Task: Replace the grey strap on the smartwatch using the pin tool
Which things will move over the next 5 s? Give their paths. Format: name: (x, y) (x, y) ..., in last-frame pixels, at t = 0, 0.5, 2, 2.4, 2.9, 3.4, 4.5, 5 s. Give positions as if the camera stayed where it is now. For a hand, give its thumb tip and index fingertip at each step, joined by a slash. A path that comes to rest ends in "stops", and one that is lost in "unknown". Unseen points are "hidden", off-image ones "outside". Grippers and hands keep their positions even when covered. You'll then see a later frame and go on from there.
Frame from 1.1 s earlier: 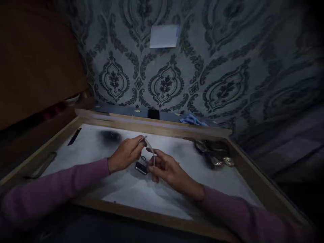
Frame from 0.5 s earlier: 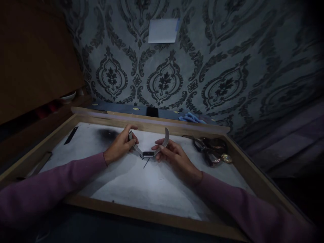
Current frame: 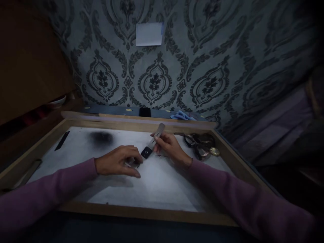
smartwatch with grey strap: (146, 153) (148, 152) (146, 154) (145, 153) (149, 151) (150, 155) (143, 151) (140, 146)
thin metal pin tool: hidden hidden (161, 154) (160, 153) (160, 165) (162, 177) (165, 168) (161, 177)
left hand: (143, 177)/(141, 167) (147, 170)/(151, 165) (146, 176)/(153, 150) (146, 177)/(154, 149) (143, 172)/(154, 160) (144, 175)/(152, 177) (143, 173)/(144, 165) (146, 176)/(151, 177)
right hand: (152, 136)/(150, 137) (148, 137)/(148, 140) (159, 154)/(163, 155) (158, 152)/(154, 148) (157, 162)/(162, 161) (167, 175)/(165, 179) (171, 168)/(170, 173) (166, 176)/(165, 181)

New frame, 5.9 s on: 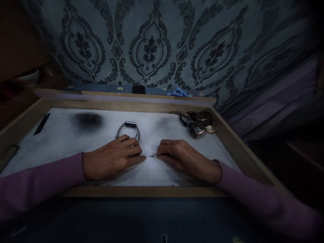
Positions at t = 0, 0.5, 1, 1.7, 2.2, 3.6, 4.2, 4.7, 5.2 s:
left hand: (135, 160)/(147, 161) (135, 158)/(146, 162) (133, 158)/(146, 162) (130, 154)/(145, 158) (134, 160)/(143, 161) (131, 156)/(145, 159) (129, 155)/(143, 160) (128, 154)/(144, 159) (130, 156)/(141, 160)

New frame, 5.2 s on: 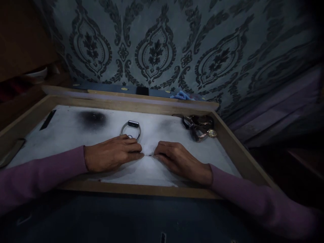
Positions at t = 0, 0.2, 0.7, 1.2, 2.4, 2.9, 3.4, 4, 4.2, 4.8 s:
thin metal pin tool: (152, 155) (152, 155) (152, 155) (152, 154) (153, 143) (152, 142) (159, 132) (157, 135) (158, 138) (161, 141)
left hand: (132, 155)/(143, 160) (132, 155)/(144, 160) (136, 153)/(141, 158) (145, 153)/(140, 158) (147, 153)/(143, 155) (146, 152)/(143, 153) (140, 145)/(136, 150) (139, 147)/(142, 148) (144, 152)/(150, 150) (146, 154)/(151, 148)
right hand: (154, 155)/(156, 161) (154, 155)/(156, 161) (155, 154)/(155, 159) (153, 153)/(155, 158) (148, 140)/(151, 148) (149, 139)/(152, 145) (154, 129)/(157, 136) (153, 134)/(156, 141) (155, 138)/(157, 141) (158, 142)/(159, 144)

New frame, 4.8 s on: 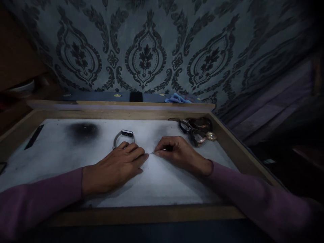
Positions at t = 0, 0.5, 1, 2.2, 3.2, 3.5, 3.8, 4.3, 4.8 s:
thin metal pin tool: (157, 151) (157, 153) (156, 154) (154, 156) stops
right hand: (154, 152)/(156, 154) (156, 153)/(157, 154) (156, 154)/(158, 156) (155, 155)/(158, 159) (155, 156)/(157, 161) stops

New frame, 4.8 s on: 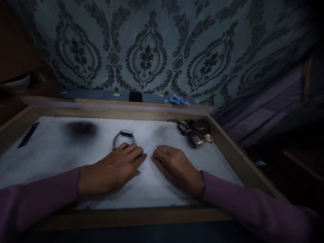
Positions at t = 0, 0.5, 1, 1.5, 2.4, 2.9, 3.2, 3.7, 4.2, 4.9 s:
smartwatch with grey strap: (126, 134) (126, 134) (121, 134) (118, 132) stops
thin metal pin tool: (152, 157) (152, 156) (150, 155) (151, 155) (149, 155) (147, 154) (144, 156) (144, 157) (143, 150) (145, 144)
left hand: (139, 169)/(143, 164) (137, 167)/(144, 164) (134, 159)/(142, 161) (127, 155)/(142, 155) (127, 153)/(142, 154) (136, 153)/(138, 155) (138, 155)/(139, 158) (136, 155)/(137, 162) (135, 149)/(134, 156) (139, 148)/(140, 153)
right hand: (153, 157)/(155, 163) (153, 155)/(155, 162) (152, 154)/(154, 160) (151, 155)/(153, 160) (150, 154)/(151, 160) (150, 154)/(150, 159) (148, 155)/(147, 160) (145, 156)/(147, 162) (142, 152)/(142, 148) (141, 141)/(146, 145)

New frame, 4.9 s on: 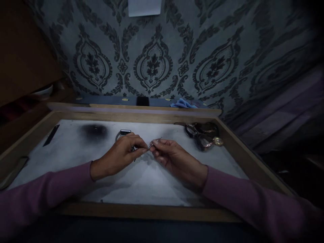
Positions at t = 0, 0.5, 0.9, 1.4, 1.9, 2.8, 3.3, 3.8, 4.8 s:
thin metal pin tool: (153, 144) (160, 141) (159, 139) (158, 141) (157, 145) (155, 147) (155, 149) stops
left hand: (147, 148)/(148, 153) (145, 158)/(150, 158) (150, 185)/(164, 171) (150, 186)/(161, 170) (150, 187)/(162, 170) (149, 182)/(159, 171) (146, 185)/(158, 173) (146, 186)/(158, 173) (146, 190)/(158, 173)
right hand: (150, 142)/(154, 145) (154, 140)/(160, 144) (153, 139)/(158, 146) (152, 141)/(157, 149) (152, 144)/(156, 151) (152, 148)/(157, 155) (152, 149)/(158, 156) (152, 148)/(157, 155) (152, 150)/(153, 155)

